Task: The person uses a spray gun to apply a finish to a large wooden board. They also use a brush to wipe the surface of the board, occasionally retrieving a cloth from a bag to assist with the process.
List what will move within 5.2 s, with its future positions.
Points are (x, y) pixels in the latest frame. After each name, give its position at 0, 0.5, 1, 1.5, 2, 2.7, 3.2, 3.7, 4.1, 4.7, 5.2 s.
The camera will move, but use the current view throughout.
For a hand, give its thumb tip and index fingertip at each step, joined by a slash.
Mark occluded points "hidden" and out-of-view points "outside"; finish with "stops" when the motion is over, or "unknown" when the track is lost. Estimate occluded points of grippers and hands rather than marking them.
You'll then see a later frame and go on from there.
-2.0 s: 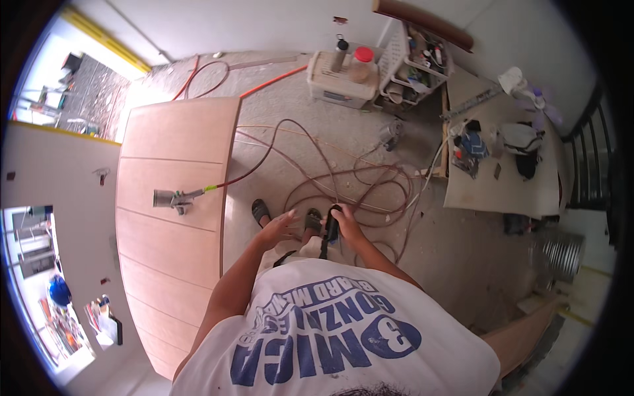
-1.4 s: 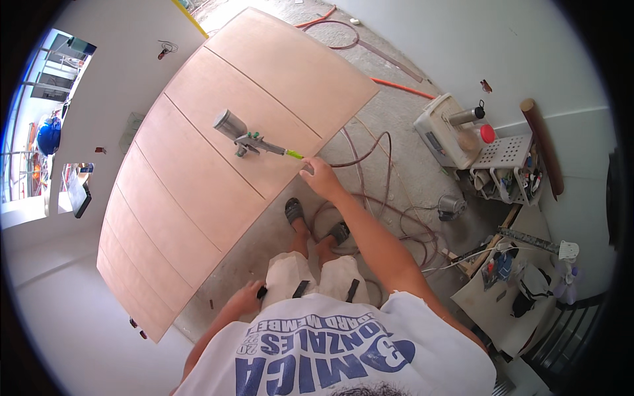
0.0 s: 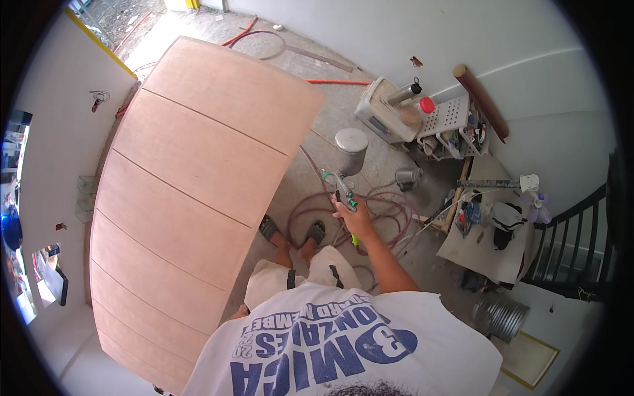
metal spray gun with cup and hose: (345, 178) (323, 173) (351, 211) (421, 225) (415, 211) (349, 136) (342, 107) (304, 74) (299, 76) (361, 117) (350, 130)
yellow-handled paintbrush: hidden hidden hidden hidden hidden (293, 121) (220, 49) (262, 53) (156, 35) (286, 125) (283, 89)
left hand: (257, 305)/(254, 295) (253, 306)/(250, 297) (248, 251)/(248, 244) (319, 299)/(316, 297) (307, 351)/(304, 351) (295, 124)/(296, 117) (223, 49)/(224, 45) (260, 59)/(265, 53) (156, 35)/(155, 33) (288, 126)/(289, 126) (284, 92)/(286, 91)
right hand: (338, 202)/(336, 194) (320, 200)/(321, 185) (360, 247)/(355, 225) (421, 252)/(418, 238) (416, 235)/(410, 223) (343, 162)/(342, 153) (334, 131)/(335, 124) (301, 100)/(301, 93) (298, 101)/(297, 95) (357, 143)/(356, 141) (349, 153)/(349, 142)

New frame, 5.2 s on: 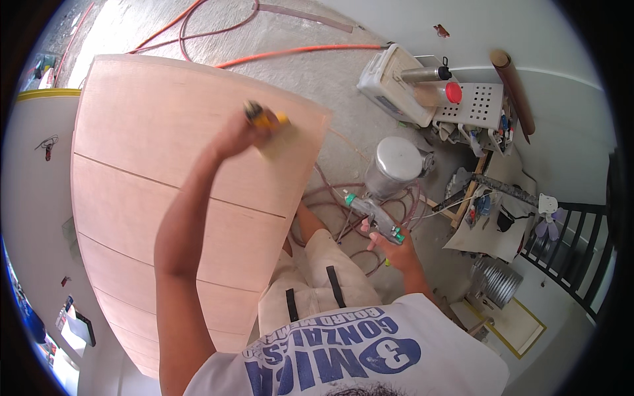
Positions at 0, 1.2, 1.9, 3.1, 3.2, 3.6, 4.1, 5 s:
metal spray gun with cup and hose: (376, 201) (329, 201) (266, 203) (76, 157) (74, 151) (74, 133) (86, 148) (259, 284)
yellow-handled paintbrush: (267, 123) (62, 168) (105, 217) (295, 276) (289, 278) (266, 312) (277, 306) (237, 306)
left hand: (269, 130)/(272, 124) (65, 169)/(63, 166) (101, 219)/(99, 216) (304, 262)/(320, 244) (299, 262)/(314, 250) (272, 293)/(286, 284) (280, 292)/(293, 273) (226, 286)/(212, 287)
right hand: (373, 235)/(372, 209) (337, 238)/(329, 211) (277, 240)/(270, 216) (89, 181)/(84, 164) (85, 173)/(84, 166) (82, 157)/(86, 148) (99, 173)/(98, 162) (283, 302)/(271, 287)

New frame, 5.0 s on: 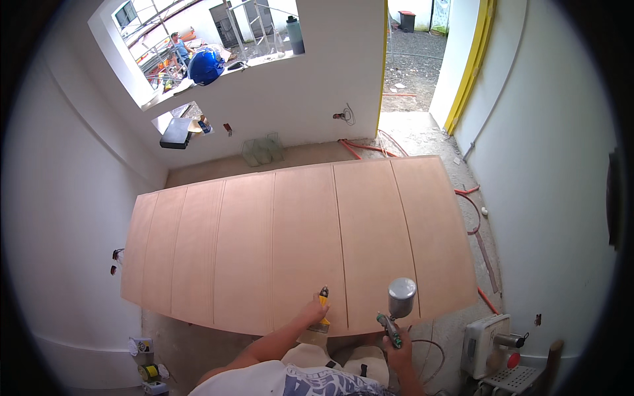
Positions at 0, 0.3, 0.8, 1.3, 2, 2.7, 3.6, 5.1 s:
metal spray gun with cup and hose: (395, 317) (362, 342) (373, 351) (401, 353) (443, 364) (436, 353) (386, 313) (352, 255)
yellow-handled paintbrush: (321, 319) (281, 310) (317, 329) (296, 334) (308, 362) (310, 317) (303, 285) (303, 285)
left hand: (329, 306)/(315, 295) (287, 296)/(275, 286) (329, 323)/(324, 320) (309, 323)/(302, 320) (320, 352)/(309, 350) (317, 302)/(308, 297) (380, 311)/(381, 278) (359, 250)/(353, 244)
right hand: (385, 340)/(394, 326) (353, 365)/(363, 351) (354, 378)/(366, 368) (385, 379)/(387, 378) (427, 386)/(430, 381) (417, 371)/(426, 362) (377, 335)/(385, 323) outside

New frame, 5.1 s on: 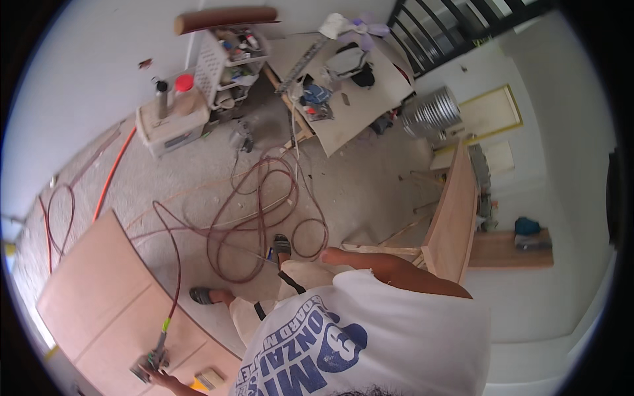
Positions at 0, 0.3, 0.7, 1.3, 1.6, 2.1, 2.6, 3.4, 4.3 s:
black duffel bag: (364, 76) (364, 76) (364, 76) (364, 76) (364, 76) (358, 65) stops
left hand: (143, 365)/(143, 365) (212, 278)/(204, 281) (298, 203)/(300, 204) (316, 139)/(313, 139) (360, 100)/(358, 102) (372, 88)/(370, 88) (369, 80)/(366, 82) stops
right hand: (321, 263)/(321, 262) (323, 255)/(319, 259) (367, 219)/(360, 223) (376, 131)/(375, 134) (374, 102)/(373, 103) (378, 83)/(379, 87) (363, 59)/(359, 60) (361, 82)/(359, 83) (385, 86)/(383, 83)

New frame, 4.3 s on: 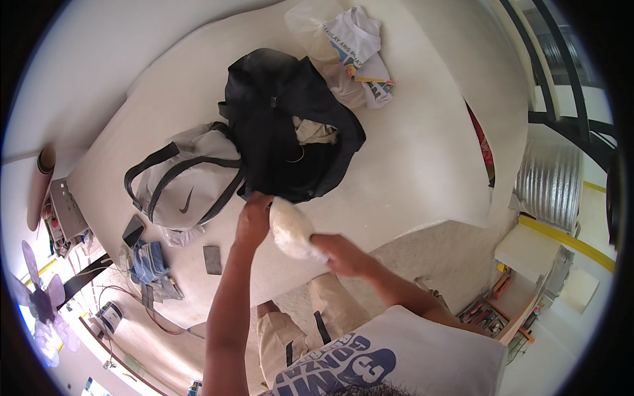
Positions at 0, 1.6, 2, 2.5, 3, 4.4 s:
black duffel bag: (289, 127) (318, 115) stops
small white plastic packet: (293, 231) (266, 212) (247, 249) outside outside outside
left hand: (267, 209)/(272, 202) (275, 259)/(278, 256) (236, 358)/(237, 355) outside outside outside
right hand: (318, 255)/(312, 246) (269, 212)/(266, 203) (255, 252)/(255, 249) outside outside (129, 376)/(131, 374)

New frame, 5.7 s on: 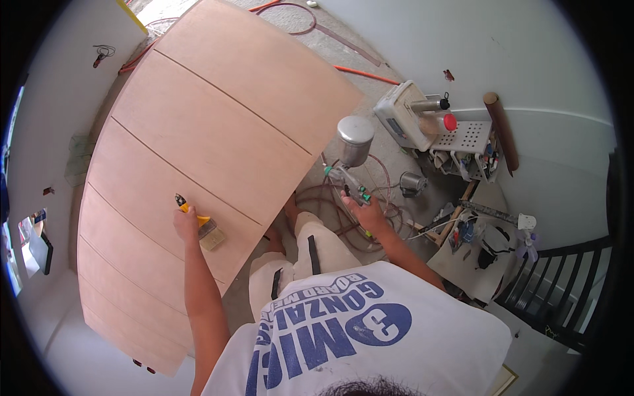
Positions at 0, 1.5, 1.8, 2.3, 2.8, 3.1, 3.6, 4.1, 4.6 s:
metal spray gun with cup and hose: (348, 168) (316, 107) (320, 84) (286, 87) (338, 145) (314, 203) (331, 199) (310, 160) (331, 157)
yellow-handled paintbrush: (202, 226) (200, 60) (297, 146) (144, 27) (330, 215) (256, 246) (280, 204) (121, 67) (297, 190)
left hand: (191, 207)/(185, 213) (196, 76)/(195, 70) (291, 141)/(289, 139) (146, 35)/(142, 33) (323, 225)/(325, 218) (255, 248)/(254, 246) (273, 199)/(272, 200) (123, 58)/(119, 60) (292, 207)/(296, 197)
right hand: (345, 204)/(342, 192) (321, 153)/(321, 136) (330, 134)/(328, 116) (299, 131)/(296, 113) (338, 180)/(338, 171) (316, 234)/(318, 218) (328, 230)/(328, 221) (313, 201)/(316, 185) (331, 196)/(332, 187)

